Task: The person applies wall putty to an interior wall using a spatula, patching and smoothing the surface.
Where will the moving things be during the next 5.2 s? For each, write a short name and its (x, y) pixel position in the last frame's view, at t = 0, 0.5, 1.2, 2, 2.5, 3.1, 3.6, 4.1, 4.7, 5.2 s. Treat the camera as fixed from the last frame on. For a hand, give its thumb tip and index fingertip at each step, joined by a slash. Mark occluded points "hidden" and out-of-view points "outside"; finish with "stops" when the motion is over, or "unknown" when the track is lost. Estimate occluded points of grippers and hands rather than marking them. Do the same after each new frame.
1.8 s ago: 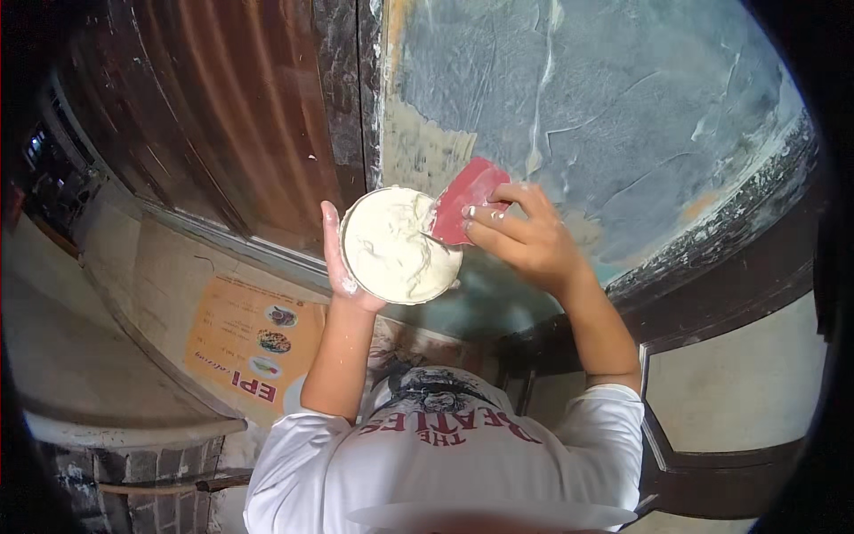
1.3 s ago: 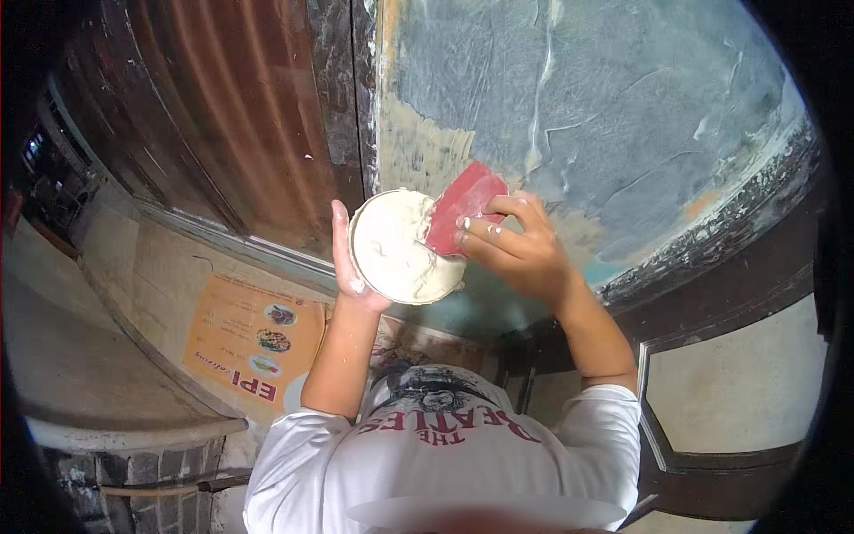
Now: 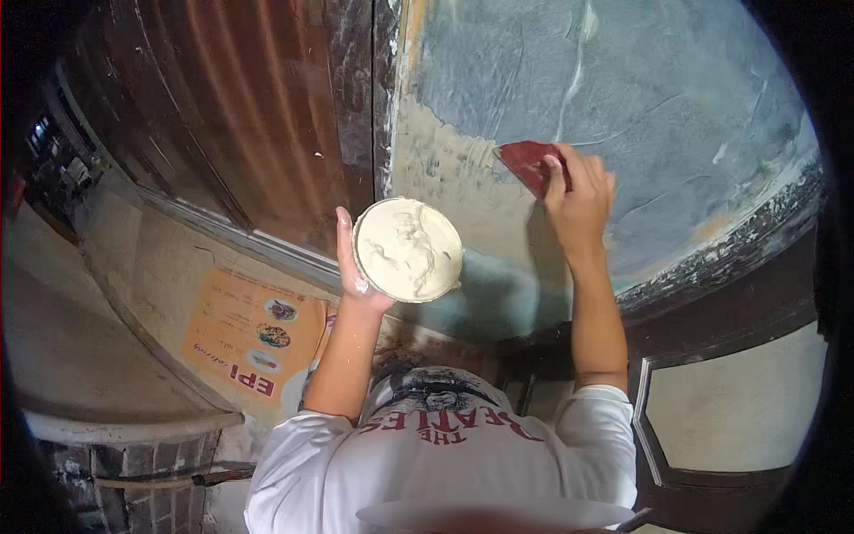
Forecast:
round tub of white putty: (407, 250) (410, 248) (407, 252) (418, 256) (427, 256) (436, 257) (419, 251) (412, 254) (403, 259) (401, 264)
red plastic putty spatula: (531, 166) (519, 178) (525, 179) (493, 202) (481, 210) (489, 212) (533, 175) (530, 178) (543, 166) (528, 181)
right hand: (546, 162)/(548, 149) (539, 171)/(539, 157) (546, 169)/(547, 158) (509, 248)/(501, 232) (495, 252)/(489, 241) (510, 246)/(502, 233) (553, 169)/(555, 156) (550, 171)/(552, 157) (560, 163)/(563, 149) (549, 171)/(552, 159)

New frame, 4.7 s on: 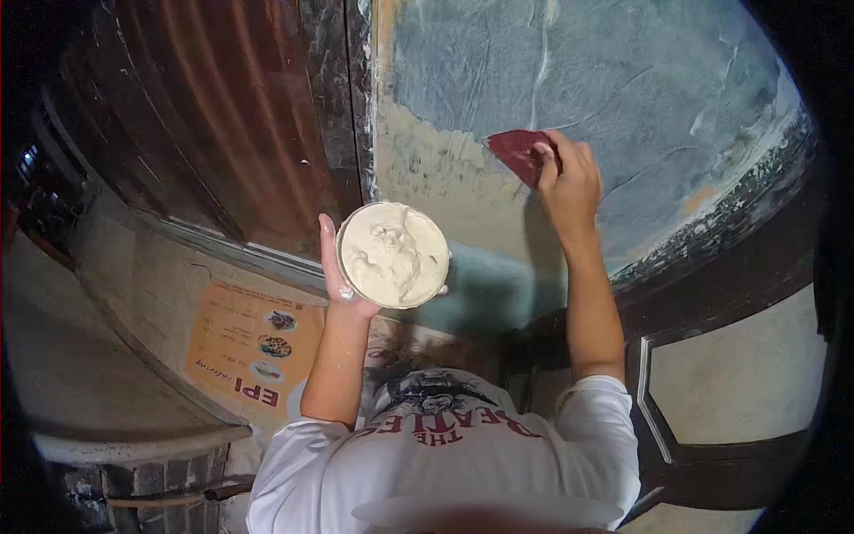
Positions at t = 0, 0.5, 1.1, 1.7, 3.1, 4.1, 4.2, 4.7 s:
round tub of white putty: (392, 255) (390, 260) (392, 259) (396, 250) (415, 248) (385, 259) stops
red plastic putty spatula: (522, 154) (508, 170) (515, 155) (485, 194) (509, 171) (516, 167) (525, 157) (533, 175)
left hand: (319, 218)/(391, 205) (316, 223)/(389, 210) (318, 224)/(387, 209) (319, 210)/(394, 197) (338, 214)/(410, 198) (303, 241)/(369, 215) stops
right hand: (539, 149)/(541, 136) (529, 158)/(531, 146) (532, 151)/(533, 140) (518, 198)/(510, 184) (530, 178)/(527, 168) (532, 162)/(531, 150) (543, 152)/(543, 139) (554, 167)/(554, 156)

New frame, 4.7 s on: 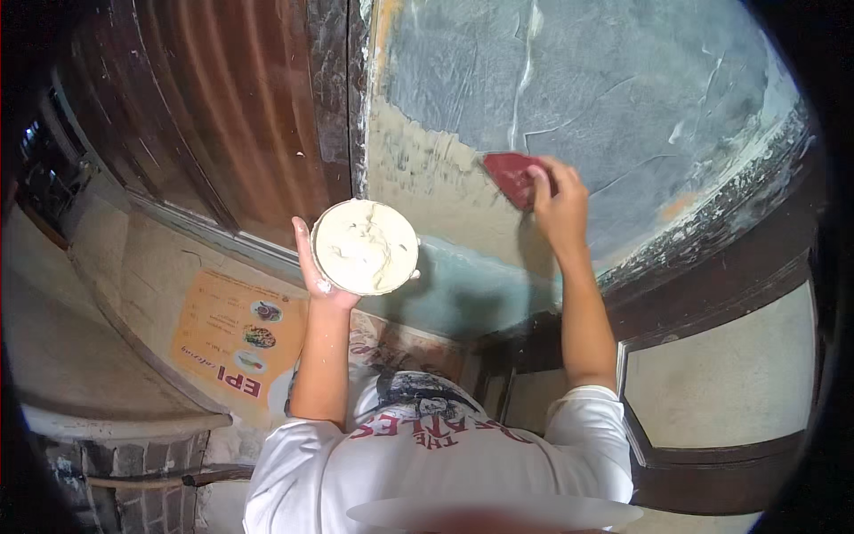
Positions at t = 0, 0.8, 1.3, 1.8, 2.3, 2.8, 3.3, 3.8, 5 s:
round tub of white putty: (364, 247) (372, 248) (381, 250) (383, 250) (386, 252) (381, 245) (380, 247) (369, 245) (368, 250)
red plastic putty spatula: (515, 176) (518, 160) (458, 203) (450, 211) (453, 206) (441, 217) (460, 200) (513, 180) (516, 179)
left hand: (294, 220)/(356, 204) (300, 216)/(365, 201) (306, 210)/(379, 196) (309, 209)/(384, 197) (311, 209)/(387, 196) (309, 207)/(380, 194) (309, 210)/(378, 197) (296, 217)/(362, 199) (294, 222)/(360, 204)
right hand: (535, 169)/(536, 160) (536, 158)/(539, 147) (482, 240)/(469, 225) (468, 246)/(457, 234) (475, 238)/(465, 227) (460, 254)/(450, 241) (496, 212)/(483, 201) (536, 170)/(538, 162) (537, 172)/(538, 164)

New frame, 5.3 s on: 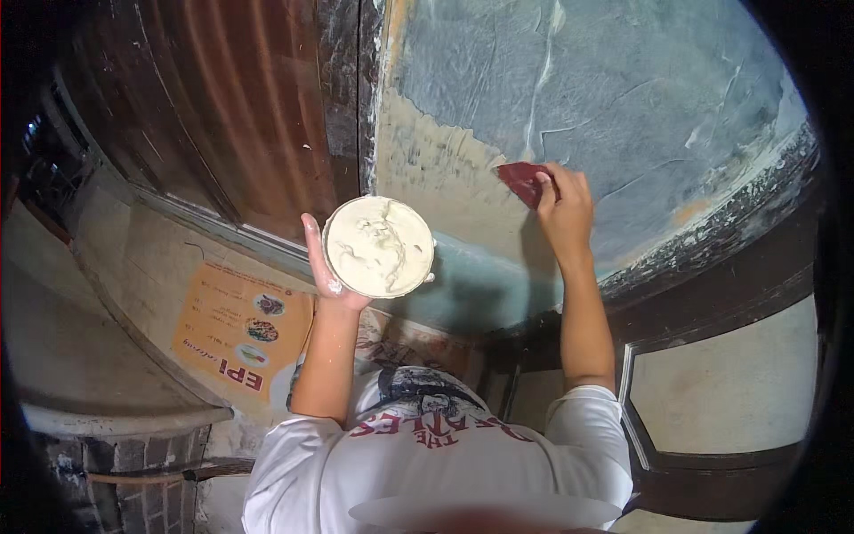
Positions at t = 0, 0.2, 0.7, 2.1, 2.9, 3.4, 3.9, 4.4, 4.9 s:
red plastic putty spatula: (524, 182) (532, 170) (523, 183) (528, 177) (529, 185) (543, 180) (547, 172) (475, 230) (459, 249)
right hand: (546, 173)/(547, 163) (554, 166)/(555, 157) (546, 173)/(547, 164) (549, 172)/(550, 164) (554, 177)/(557, 169) (564, 178)/(567, 171) (571, 172)/(574, 166) (507, 258)/(498, 250) (481, 287)/(472, 275)

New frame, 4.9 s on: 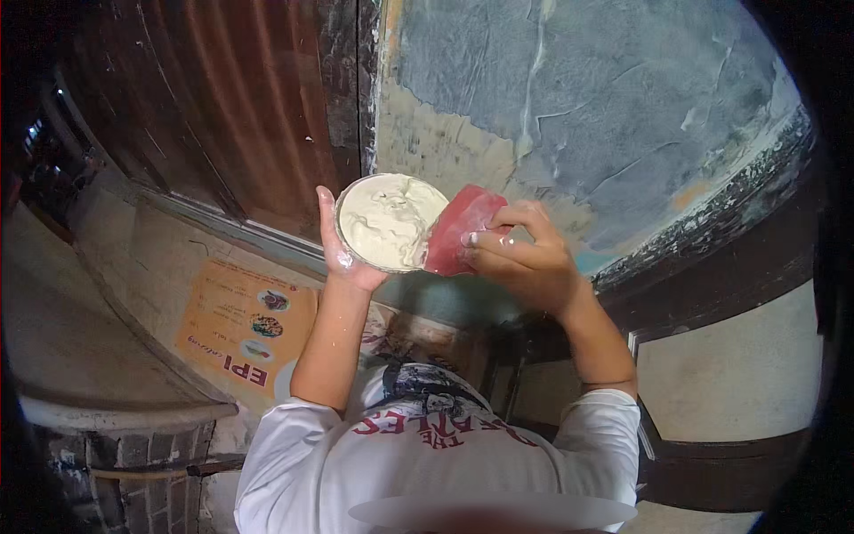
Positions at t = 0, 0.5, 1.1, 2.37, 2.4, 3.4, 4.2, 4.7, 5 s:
round tub of white putty: (392, 223) (408, 225) (397, 221) (393, 226) (394, 226) (405, 230) (421, 243) (438, 247) (453, 251)
red plastic putty spatula: (460, 230) (492, 208) (542, 171) (535, 185) (531, 188) (480, 212) (487, 218) (503, 226) (522, 225)
left hand: (318, 188)/(392, 175) (331, 186)/(407, 177) (324, 187)/(396, 176) (321, 192)/(387, 182) (323, 192)/(389, 182) (328, 189)/(408, 178) (350, 198)/(426, 193) (369, 200)/(444, 198) (383, 202)/(460, 199)
right hand: (482, 268)/(473, 255) (524, 225)/(516, 212) (563, 167)/(563, 158) (566, 174)/(568, 166) (558, 178)/(560, 170) (499, 245)/(488, 235) (510, 247)/(501, 231) (516, 261)/(507, 245) (539, 254)/(537, 240)

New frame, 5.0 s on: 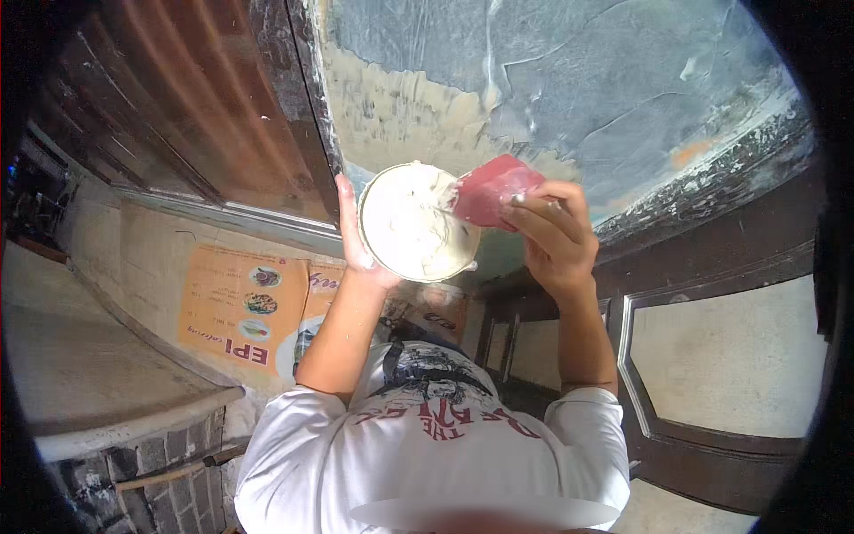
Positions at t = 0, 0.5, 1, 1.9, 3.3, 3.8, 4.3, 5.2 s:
round tub of white putty: (419, 223) (419, 225) (420, 229) (416, 221) (406, 225) (422, 216) (435, 213) (444, 217)
red plastic putty spatula: (492, 191) (530, 144) (515, 141) (514, 134) (542, 131) (520, 140) (507, 174) (505, 175)
left hand: (337, 178)/(422, 165) (332, 197)/(410, 172) (334, 209)/(413, 181) (333, 204)/(403, 176) (322, 207)/(393, 176) (329, 192)/(411, 161) (342, 182)/(428, 157) (357, 178)/(440, 161)
right hand: (515, 223)/(509, 208) (552, 140)/(552, 131) (532, 135)/(532, 128) (531, 133)/(528, 125) (560, 132)/(558, 124) (554, 152)/(550, 140) (530, 208)/(522, 197) (531, 208)/(522, 198)

